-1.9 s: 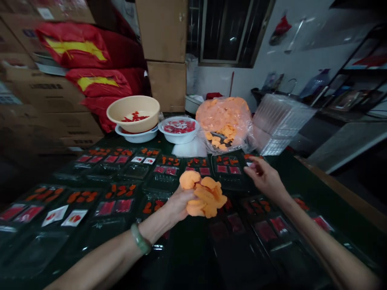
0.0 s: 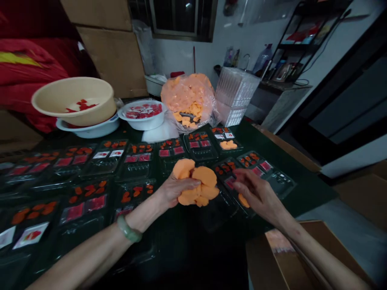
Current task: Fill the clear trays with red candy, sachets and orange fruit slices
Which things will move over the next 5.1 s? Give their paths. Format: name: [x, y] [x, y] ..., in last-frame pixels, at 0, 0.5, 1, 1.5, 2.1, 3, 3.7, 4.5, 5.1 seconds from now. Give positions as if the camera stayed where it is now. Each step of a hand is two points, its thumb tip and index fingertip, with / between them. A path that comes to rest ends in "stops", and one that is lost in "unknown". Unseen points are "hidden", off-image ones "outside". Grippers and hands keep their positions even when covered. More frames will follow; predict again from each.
handful of orange fruit slices: hidden [189, 184] [203, 183] [217, 200] [208, 192] [216, 184] [197, 184] [171, 202] [158, 205]
orange fruit slice: hidden [264, 167] [262, 182] [256, 187] [249, 193] stops
orange fruit slice: hidden [177, 167] [192, 167] [210, 178] [282, 172] hidden [261, 182] stops
orange fruit slice: hidden hidden hidden hidden hidden [226, 178] [265, 175] [268, 180] [268, 180]
right hand: [230, 182]/[231, 177] [268, 170]/[270, 169] [271, 187]/[270, 188] [221, 181]/[217, 168] [283, 175]/[288, 176] [245, 186]/[242, 168] [274, 177]/[272, 178] [191, 198]/[190, 186] [208, 201]/[203, 209]

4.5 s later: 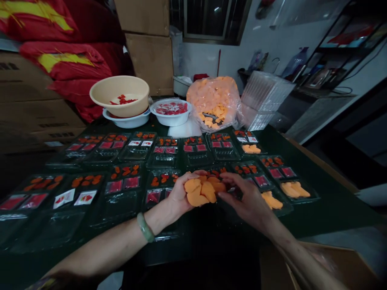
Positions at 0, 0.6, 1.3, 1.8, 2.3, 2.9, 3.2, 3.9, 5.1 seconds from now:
handful of orange fruit slices: [203, 189] [191, 190] [201, 191] [194, 191] [198, 192] [183, 196] [174, 189] [188, 181] [188, 168]
orange fruit slice: hidden [237, 204] [220, 211] stops
orange fruit slice: hidden hidden [212, 182] [239, 203] [230, 206] stops
orange fruit slice: hidden hidden hidden hidden hidden [203, 171] [195, 159] [192, 158] [192, 158]
orange fruit slice: hidden hidden hidden hidden hidden hidden hidden [184, 175] [202, 155]
left hand: [198, 175]/[204, 173] [185, 175]/[194, 173] [197, 178]/[204, 173] [190, 176]/[198, 172] [194, 178]/[202, 175] [182, 179]/[191, 178] [173, 172]/[181, 171] [181, 163]/[189, 169] [188, 167]/[185, 159]
right hand: [224, 189]/[223, 178] [236, 196]/[230, 203] [217, 181]/[215, 182] [237, 193]/[236, 198] [232, 197]/[232, 199] [208, 165]/[206, 164] [195, 153]/[194, 155] [186, 169]/[187, 169] [196, 157]/[192, 162]

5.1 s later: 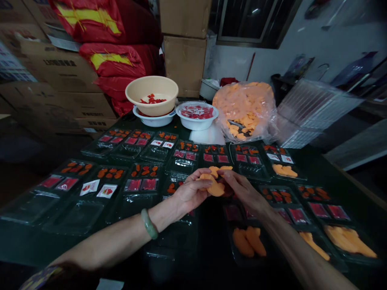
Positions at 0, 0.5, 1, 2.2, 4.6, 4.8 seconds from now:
handful of orange fruit slices: hidden hidden hidden hidden [229, 145] [205, 156]
orange fruit slice: hidden [256, 168] [246, 171] stops
orange fruit slice: hidden hidden [211, 187] [260, 170] hidden [252, 174]
orange fruit slice: hidden hidden hidden hidden [218, 154] [195, 170]
left hand: [213, 184]/[209, 172] [217, 175]/[223, 171] [214, 177]/[217, 177] [234, 158]/[234, 159] [231, 137]/[239, 140] [205, 143]/[216, 147]
right hand: [223, 174]/[215, 176] [263, 168]/[264, 166] [248, 155]/[248, 160] [266, 166]/[264, 171] [250, 136]/[244, 136] [223, 141]/[221, 142]

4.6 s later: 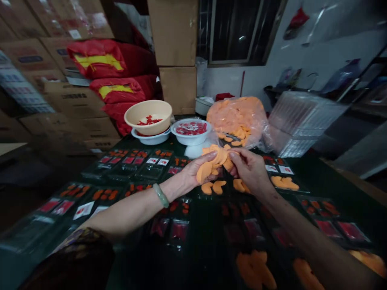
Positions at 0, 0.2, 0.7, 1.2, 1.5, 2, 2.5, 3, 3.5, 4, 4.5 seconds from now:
handful of orange fruit slices: [214, 162] [188, 175] [127, 209] [105, 222] [115, 218] [123, 217] [123, 219] [129, 217] [118, 243] [97, 289] [116, 281]
orange fruit slice: hidden hidden [167, 176] [165, 180] [166, 183] [167, 186] stops
orange fruit slice: hidden hidden hidden hidden [132, 202] [141, 202] [157, 196] [172, 188] stops
orange fruit slice: [204, 172] [176, 190] [105, 234] [79, 249] [93, 241] [102, 241] [105, 240] [114, 233] [105, 281] [150, 281] [156, 267]
left hand: [215, 154]/[223, 157] [188, 162]/[198, 166] [126, 189]/[143, 188] [105, 200]/[122, 197] [114, 198]/[127, 196] [124, 197]/[134, 195] [127, 198]/[133, 202] [129, 195]/[137, 198] [115, 222]/[125, 228] [94, 267]/[110, 262] [113, 259]/[130, 252]
right hand: [229, 153]/[227, 152] [203, 159]/[204, 161] [166, 180]/[176, 175] [169, 184]/[165, 188] [151, 194]/[149, 188] [138, 198]/[147, 197] [153, 199]/[161, 200] [172, 186]/[176, 187] [119, 274]/[118, 270] [151, 255]/[156, 261] [158, 268]/[159, 250]

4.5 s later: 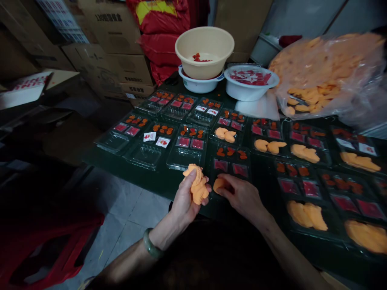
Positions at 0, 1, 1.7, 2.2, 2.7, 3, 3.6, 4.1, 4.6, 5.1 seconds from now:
handful of orange fruit slices: [197, 184] [213, 178] [214, 183] [214, 183] [212, 183] [212, 182] [193, 189] [157, 177] [161, 181] [161, 171]
orange fruit slice: [219, 186] [234, 193] [234, 193] [232, 195] [243, 189] [229, 195] [230, 198] [230, 198] [230, 198] hidden
orange fruit slice: hidden [259, 198] [241, 192] hidden hidden hidden [237, 197] stops
orange fruit slice: hidden hidden hidden hidden hidden hidden [200, 174] [175, 159] [174, 155] [174, 155]
orange fruit slice: hidden hidden hidden hidden hidden hidden hidden [159, 168] [191, 157] [188, 163]
left hand: [195, 170]/[202, 170] [213, 159]/[220, 167] [215, 167]/[223, 169] [214, 169]/[222, 169] [212, 168]/[220, 167] [209, 166]/[220, 164] [197, 175]/[208, 170] [149, 159]/[167, 163] [162, 160]/[174, 165] [161, 164]/[166, 153]
right hand: [221, 187]/[218, 177] [260, 202]/[266, 212] [240, 193]/[235, 184] [237, 193]/[234, 191] [247, 195]/[246, 203] [232, 202]/[226, 203] [203, 177]/[207, 179] [174, 148]/[176, 153] [190, 150]/[192, 148] [190, 164]/[193, 168]

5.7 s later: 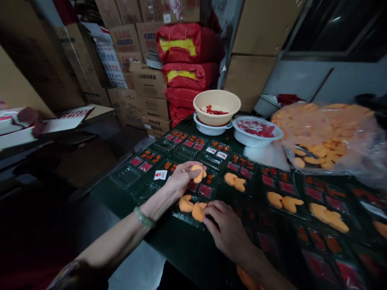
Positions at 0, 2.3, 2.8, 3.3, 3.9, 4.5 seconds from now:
handful of orange fruit slices: hidden hidden [305, 157] [347, 170] [208, 195] [167, 179]
orange fruit slice: [198, 172] [206, 157] stops
orange fruit slice: hidden hidden hidden hidden [266, 176] [215, 161]

